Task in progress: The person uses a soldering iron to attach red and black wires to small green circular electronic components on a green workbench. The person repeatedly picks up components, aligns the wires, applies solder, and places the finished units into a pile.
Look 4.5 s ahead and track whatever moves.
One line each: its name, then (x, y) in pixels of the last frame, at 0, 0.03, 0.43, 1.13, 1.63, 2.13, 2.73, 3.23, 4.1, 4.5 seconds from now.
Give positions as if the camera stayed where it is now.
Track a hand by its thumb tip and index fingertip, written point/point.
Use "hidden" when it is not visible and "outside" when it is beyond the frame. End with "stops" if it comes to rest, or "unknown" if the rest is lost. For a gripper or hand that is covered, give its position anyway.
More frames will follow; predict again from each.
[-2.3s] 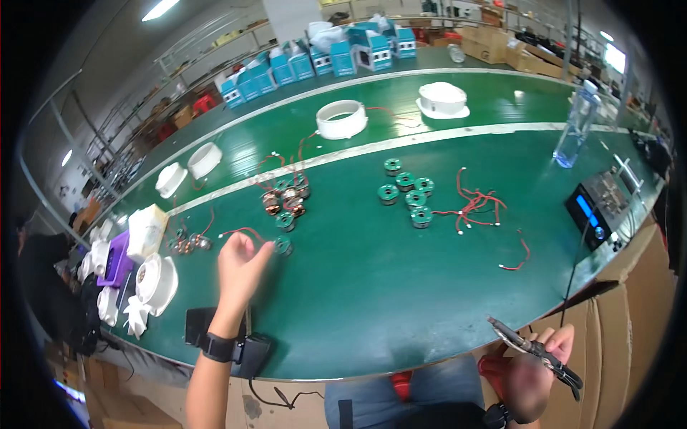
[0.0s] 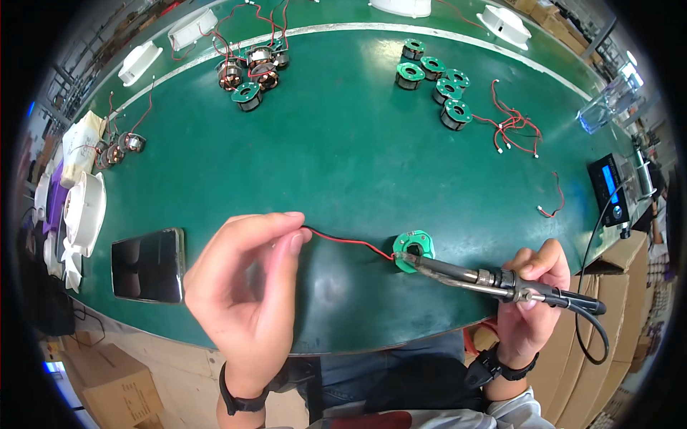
soldering iron: (510, 285) (506, 285) (532, 260) (436, 206) (438, 210) (508, 296) (496, 285) stops
red and black wire: (349, 240) (348, 241) (356, 238) (364, 265) (354, 275) (338, 266) (334, 264) (332, 264) (331, 268) hidden
left hand: (288, 235)/(289, 220) (289, 235)/(290, 219) (317, 248)/(320, 221) (304, 281)/(309, 271) (290, 299)/(297, 286) (274, 278)/(274, 268) (274, 276)/(275, 264) (276, 276)/(276, 265) (277, 288)/(275, 282) unknown
right hand: (525, 293)/(533, 270) (524, 293)/(533, 270) (557, 281)/(552, 258) (445, 230)/(468, 202) (453, 239)/(481, 205) (531, 311)/(530, 279) (520, 298)/(520, 271) stops

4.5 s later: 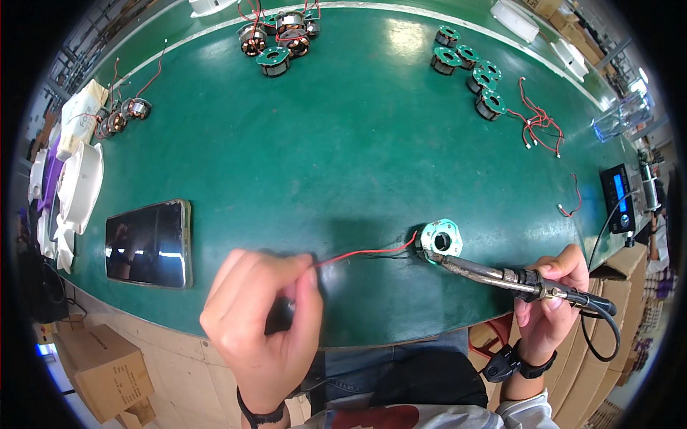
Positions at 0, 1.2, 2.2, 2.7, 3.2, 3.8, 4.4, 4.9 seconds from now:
soldering iron: (528, 282) (538, 286) (523, 278) (521, 279) (518, 278) (536, 336) (517, 317) (517, 317)
red and black wire: hidden (354, 260) (357, 260) (359, 271) (360, 274) (354, 267) (361, 275) (361, 275)
right hand: (554, 292)/(548, 270) (569, 288)/(561, 272) (552, 275)/(549, 264) (550, 274)/(548, 265) (548, 275)/(545, 265) (549, 354)/(559, 325) (524, 341)/(540, 308) (523, 339)/(542, 306)

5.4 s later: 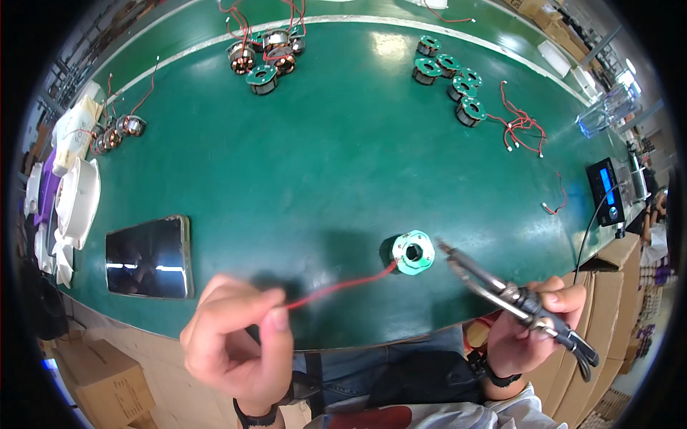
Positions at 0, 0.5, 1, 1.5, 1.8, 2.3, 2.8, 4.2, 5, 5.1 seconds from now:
soldering iron: (521, 304) (617, 280) (595, 298) (583, 297) (575, 305) (538, 360) (608, 280) (570, 285) (525, 305) (524, 303)
green circular component: (262, 79) (262, 79) (262, 79) (262, 79) (262, 79) (262, 79) (262, 79) (462, 273) (468, 270) (468, 270)
red and black wire: (338, 286) (485, 121) hidden hidden hidden hidden hidden hidden hidden hidden
red and black wire: hidden hidden hidden hidden hidden hidden hidden (421, 246) (443, 263) (442, 263)
left hand: (276, 300)/(270, 294) (444, 115)/(430, 126) (511, 108)/(488, 92) (381, 353)/(408, 318) (401, 322)/(424, 248) (421, 322)/(439, 267) (291, 187)/(271, 147) (432, 279)/(424, 250) (436, 263)/(418, 250) (437, 262)/(416, 249)
right hand: (539, 324)/(549, 296) (621, 303)/(621, 289) (607, 311)/(604, 299) (592, 309)/(590, 297) (582, 316)/(581, 303) (531, 368)/(549, 344) (616, 297)/(613, 277) (590, 300)/(581, 279) (543, 311)/(545, 295) (544, 309)/(545, 293)

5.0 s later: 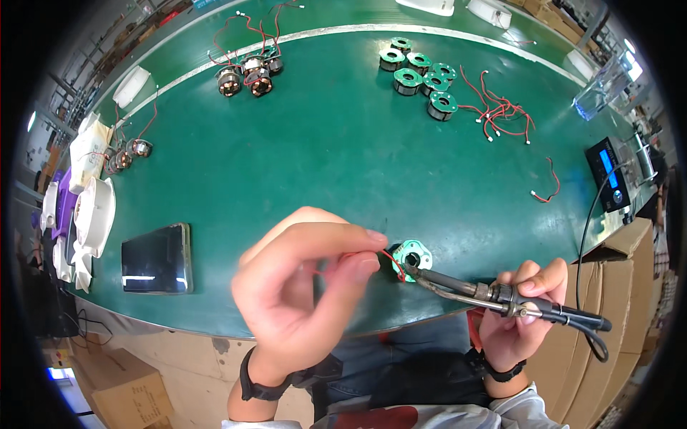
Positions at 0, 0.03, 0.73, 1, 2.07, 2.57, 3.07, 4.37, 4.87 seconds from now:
soldering iron: (505, 299) (504, 298) (497, 302) (496, 303) (502, 305) (503, 304) hidden (578, 312) (566, 313)
red and black wire: (384, 253) (384, 253) (366, 256) (366, 254) (369, 306) (369, 307) (367, 306) (483, 56) (483, 56)
left hand: (373, 253)/(362, 241) (372, 252)/(361, 241) (349, 257)/(341, 246) (350, 255)/(337, 245) (356, 312)/(359, 319) (360, 314)/(359, 321) (360, 312)/(357, 321) (368, 206)/(373, 163) (398, 337)/(414, 290)

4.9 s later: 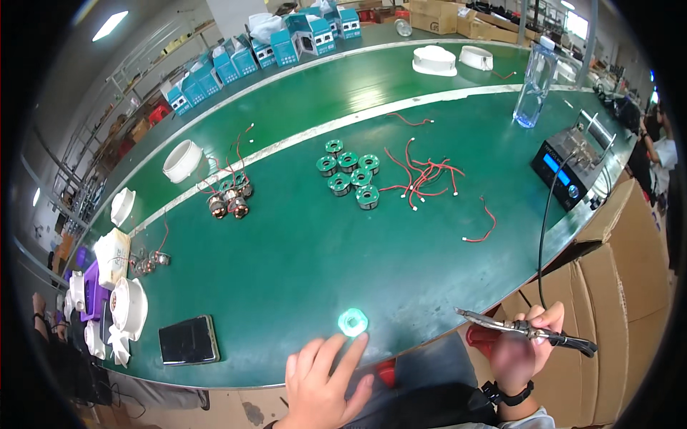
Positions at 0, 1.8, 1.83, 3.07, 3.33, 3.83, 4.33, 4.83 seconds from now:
soldering iron: (523, 329) (502, 336) (500, 337) (426, 342) (418, 331) (413, 334) stops
green circular component: (218, 207) (214, 211) (213, 212) (337, 329) stops
red and black wire: hidden (221, 225) (221, 225) (290, 348) (315, 329) (293, 334) stops
left hand: (365, 376)/(364, 340) (224, 226)/(208, 215) (226, 246)/(210, 234) (313, 336)/(309, 331) (306, 327)/(303, 324) stops
right hand: (540, 331)/(539, 323) (521, 336)/(521, 327) (519, 336)/(519, 328) (439, 342)/(453, 325) (438, 332)/(447, 318) (426, 337)/(440, 322) (423, 340)/(439, 323) (422, 342)/(438, 325)

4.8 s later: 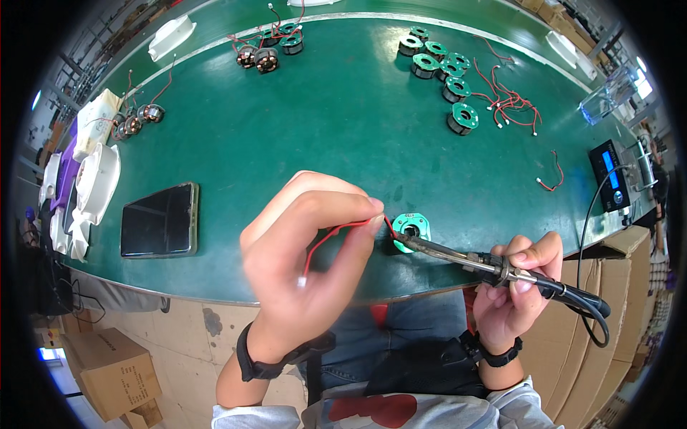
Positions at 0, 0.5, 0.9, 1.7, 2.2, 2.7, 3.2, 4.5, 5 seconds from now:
soldering iron: (495, 269) (495, 269) (493, 268) (495, 274) (486, 273) (482, 273) (482, 272) (563, 287) (559, 289)
green circular component: (410, 233) (410, 233) (410, 233) (410, 233) (410, 233) (410, 233) (410, 233) (382, 237) (433, 107)
red and black wire: (341, 227) (341, 227) (342, 240) (324, 242) (327, 241) (326, 237) (330, 235) (411, 79) (411, 79)
left hand: (364, 216)/(370, 209) (367, 219)/(369, 208) (368, 226)/(367, 218) (306, 253)/(295, 243) (305, 253)/(291, 252) (305, 251)/(291, 249) (311, 251)/(295, 248) (377, 258)/(366, 222) (434, 136)/(409, 87)
right hand: (520, 275)/(525, 261) (517, 275)/(523, 259) (515, 275)/(523, 260) (518, 277)/(522, 261) (508, 273)/(513, 262) (506, 273)/(511, 262) (505, 271)/(510, 261) (582, 295)/(576, 287) (580, 295)/(572, 290)

